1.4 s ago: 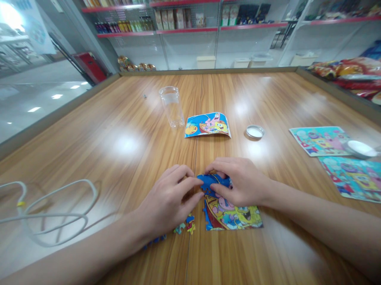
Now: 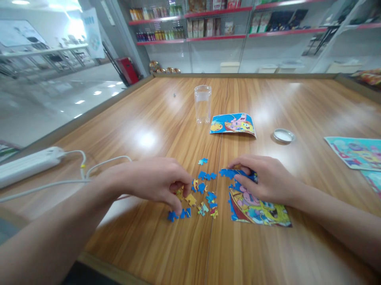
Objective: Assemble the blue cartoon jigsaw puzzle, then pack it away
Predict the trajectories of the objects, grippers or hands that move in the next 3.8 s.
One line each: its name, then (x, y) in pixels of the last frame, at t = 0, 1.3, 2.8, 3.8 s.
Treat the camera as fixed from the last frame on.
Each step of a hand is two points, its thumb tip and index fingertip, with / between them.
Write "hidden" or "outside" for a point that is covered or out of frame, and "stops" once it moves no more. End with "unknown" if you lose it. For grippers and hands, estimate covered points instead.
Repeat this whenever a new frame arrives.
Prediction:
left hand: (187, 210)/(184, 200) (192, 213)/(193, 210) (216, 176)/(217, 172) (216, 174)/(221, 162)
right hand: (240, 177)/(232, 169) (243, 175)/(238, 175) (236, 178)/(230, 177) (236, 178)/(230, 178)

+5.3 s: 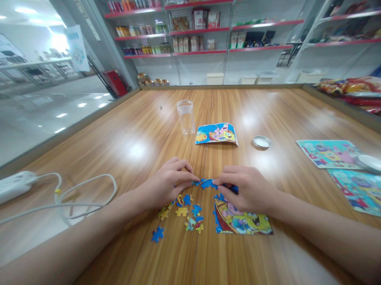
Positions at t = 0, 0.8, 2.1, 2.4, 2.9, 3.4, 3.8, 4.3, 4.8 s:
blue and turquoise puzzle piece: (196, 184) (182, 179) (182, 179) (182, 179) (182, 179) (182, 181) (183, 183) hidden hidden
blue edge puzzle piece: (189, 188) (189, 188) (161, 183) (176, 171) (199, 182) stops
left hand: (192, 182)/(201, 182) (174, 176)/(184, 175) (160, 185)/(157, 183) (177, 176)/(178, 173) (195, 182)/(199, 180) (191, 177)/(196, 176) (180, 182)/(179, 184) (197, 191)/(192, 190) (196, 196)/(200, 191)

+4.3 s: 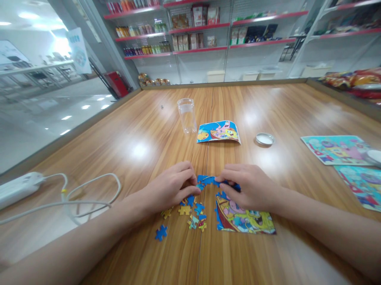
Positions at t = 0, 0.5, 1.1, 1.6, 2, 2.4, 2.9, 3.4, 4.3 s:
partly assembled cartoon jigsaw: (243, 211) (243, 211) (244, 209) (244, 201) (247, 197) (243, 194) stops
blue and turquoise puzzle piece: hidden hidden hidden (194, 180) (194, 181) (199, 183) (204, 179) stops
blue edge puzzle piece: (202, 179) (202, 179) (201, 178) (206, 172) stops
left hand: (199, 190)/(194, 188) (199, 194)/(203, 189) (199, 189)/(196, 183) (196, 185)/(196, 176) (194, 185)/(195, 179) (196, 185)/(196, 183) (201, 181)/(203, 177) (200, 182)/(206, 180) (177, 170)/(177, 173)
right hand: (224, 185)/(222, 186) (223, 185)/(221, 186) (224, 184)/(221, 184) (227, 178)/(222, 166) (220, 189)/(208, 168) (221, 188)/(209, 169) (220, 189)/(208, 169) (220, 189)/(208, 169) (235, 162)/(228, 165)

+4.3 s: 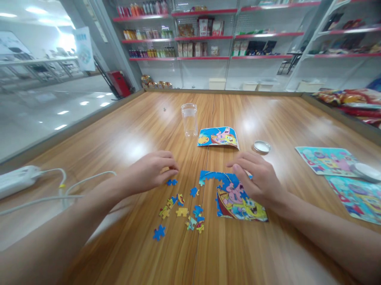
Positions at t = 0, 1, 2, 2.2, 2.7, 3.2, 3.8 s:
blue puzzle piece: (194, 192) (194, 192) (194, 192) (194, 192) (189, 198) stops
blue patterned puzzle piece: (198, 211) (198, 211) (198, 211) (198, 211) (207, 221) (206, 216) (204, 220)
pale green puzzle piece: (191, 223) (191, 223) (190, 213) (189, 213) (189, 213) (189, 213) (192, 213)
left hand: (177, 171)/(177, 174) (180, 192)/(179, 192) (192, 210)/(189, 209) (189, 189)/(192, 192) (191, 194)/(195, 196) (189, 185)/(197, 184) (188, 201)/(199, 192)
right hand: (234, 167)/(227, 169) (231, 170)/(234, 179) (230, 171)/(237, 181) (228, 175)/(231, 180) (207, 226)/(207, 218) (205, 220)/(211, 212) (203, 227)/(199, 216)

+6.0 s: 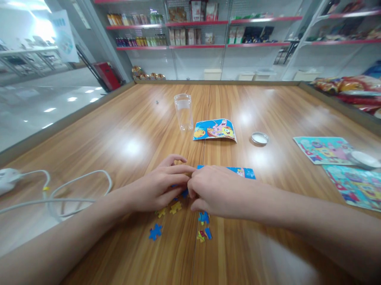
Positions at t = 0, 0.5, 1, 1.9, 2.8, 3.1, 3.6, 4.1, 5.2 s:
blue patterned puzzle piece: (204, 217) (204, 217) (204, 217) (201, 197) (204, 174) (204, 173) (205, 176) (205, 175) (211, 186)
left hand: (185, 186)/(192, 194) (172, 198)/(192, 210) (182, 188)/(194, 197) (176, 185)/(190, 193) (177, 182)/(199, 184) stops

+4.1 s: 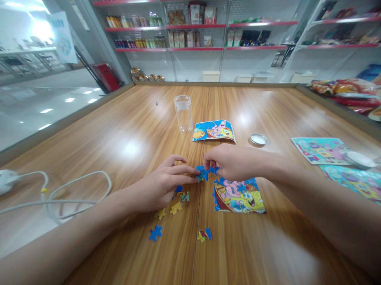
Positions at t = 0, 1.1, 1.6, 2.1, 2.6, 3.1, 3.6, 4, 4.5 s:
blue patterned puzzle piece: (205, 176) (211, 186) (207, 182) (204, 176) (203, 177) (201, 174) (203, 176) (204, 180) (206, 192)
left hand: (176, 182)/(201, 183) (176, 182)/(202, 184) (175, 182)/(202, 185) (174, 184)/(201, 185) (175, 184)/(200, 185) (175, 184)/(201, 185) (176, 184)/(201, 185) (176, 184)/(201, 185) (182, 190)/(205, 190)
right hand: (218, 172)/(206, 170) (215, 173)/(215, 172) (211, 182)/(210, 182) (208, 176)/(202, 177) (205, 177)/(203, 176) (209, 173)/(205, 175) (207, 175)/(202, 175) (209, 179)/(206, 180) (220, 174)/(214, 159)

